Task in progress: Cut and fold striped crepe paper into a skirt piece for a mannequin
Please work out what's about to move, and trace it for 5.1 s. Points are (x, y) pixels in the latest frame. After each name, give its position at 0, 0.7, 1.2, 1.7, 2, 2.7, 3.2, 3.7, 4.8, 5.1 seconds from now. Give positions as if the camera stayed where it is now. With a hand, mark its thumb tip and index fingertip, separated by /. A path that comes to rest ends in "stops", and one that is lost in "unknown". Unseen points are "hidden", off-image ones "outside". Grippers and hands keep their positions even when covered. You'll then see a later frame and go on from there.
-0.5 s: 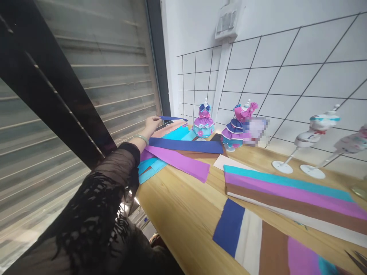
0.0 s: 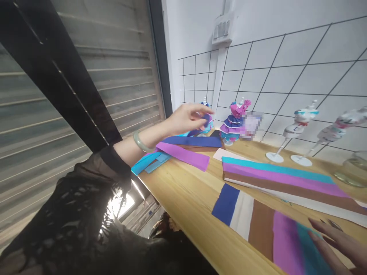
narrow navy crepe paper strip: (201, 126) outside outside (361, 236) (339, 232) (315, 214) (292, 230) (312, 239) outside outside
left hand: (205, 121)/(214, 115) outside (335, 180)/(357, 172) (273, 173)/(281, 166) (261, 171)/(269, 165) (261, 162)/(264, 161) (274, 175)/(265, 172) (357, 220)/(337, 213) (326, 211)/(326, 212) (349, 226)/(347, 215)

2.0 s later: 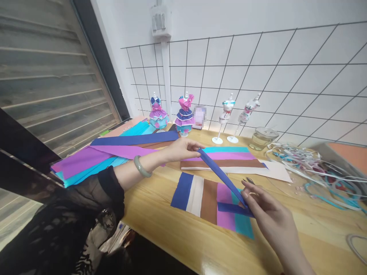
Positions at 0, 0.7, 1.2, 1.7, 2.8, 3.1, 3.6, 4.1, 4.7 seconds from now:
narrow navy crepe paper strip: (236, 192) (224, 190) (208, 213) (211, 218) (260, 234) (256, 238) (272, 239) (262, 238) (245, 231)
short striped crepe paper panel: (209, 200) (209, 200) (209, 200) (209, 200) (209, 200) (209, 200) (210, 201) (200, 202) (191, 211)
left hand: (201, 157)/(207, 150) (200, 149)/(203, 148) (208, 158)/(204, 157) (250, 178)/(242, 176) (239, 176)/(239, 177) (249, 182)/(250, 175) (210, 183)/(207, 176) (192, 188)/(188, 184) (199, 215)/(209, 191)
right hand: (244, 194)/(241, 185) (230, 200)/(226, 193) (230, 202)/(225, 199) (238, 193)/(228, 185) (248, 187)/(243, 189) (243, 188)/(243, 184) (267, 184)/(266, 189) (242, 187)/(245, 200) (222, 192)/(223, 202)

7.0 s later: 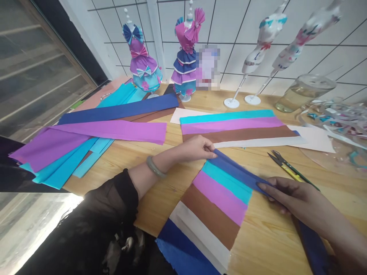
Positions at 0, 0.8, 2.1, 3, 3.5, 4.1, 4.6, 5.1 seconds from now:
narrow navy crepe paper strip: (265, 188) (262, 189) (274, 194) (272, 196) (272, 196) (275, 197) stops
left hand: (217, 158)/(212, 157) (214, 156)/(215, 156) (213, 157)/(220, 150) (209, 156)/(220, 148) (209, 156)/(217, 150) (225, 172)/(231, 173) (236, 187)/(230, 189) (236, 189)/(231, 188)

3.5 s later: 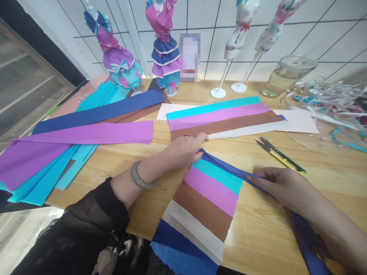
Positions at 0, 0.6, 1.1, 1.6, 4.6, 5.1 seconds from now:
narrow navy crepe paper strip: (261, 184) (264, 185) (264, 186) (265, 185) (269, 182) (272, 182)
left hand: (198, 151)/(206, 143) (214, 166)/(220, 166) (226, 179)/(221, 181) (227, 182)/(222, 180) (234, 195)/(232, 176) (233, 194)/(231, 175)

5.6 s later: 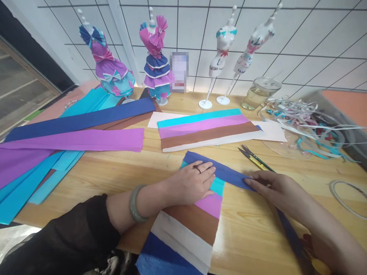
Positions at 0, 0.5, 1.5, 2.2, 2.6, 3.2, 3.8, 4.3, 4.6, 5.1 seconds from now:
left hand: (215, 194)/(215, 178) (215, 195)/(215, 177) (215, 194)/(216, 176) (216, 194)/(213, 177) (198, 158)/(204, 154) (191, 163)/(190, 151) (190, 162)/(189, 153) (193, 167)/(190, 153) stops

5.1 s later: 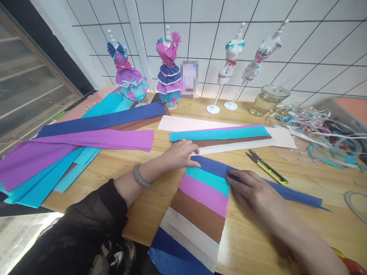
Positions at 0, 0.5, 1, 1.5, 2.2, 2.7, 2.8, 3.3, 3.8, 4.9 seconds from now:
left hand: (200, 169)/(198, 155) (198, 163)/(198, 155) (198, 165)/(199, 154) (200, 165)/(200, 153) (219, 178)/(213, 167) (221, 177)/(215, 171) (221, 178)/(213, 171) (223, 176)/(217, 170) (224, 177)/(216, 174) (232, 171)/(231, 175)
right hand: (234, 187)/(224, 180) (234, 187)/(224, 180) (235, 187)/(224, 181) (234, 187)/(224, 180) (234, 187)/(225, 179) (235, 186)/(224, 178) (235, 185)/(224, 178) (235, 186)/(223, 180) (241, 177)/(234, 170) (261, 166)/(253, 165)

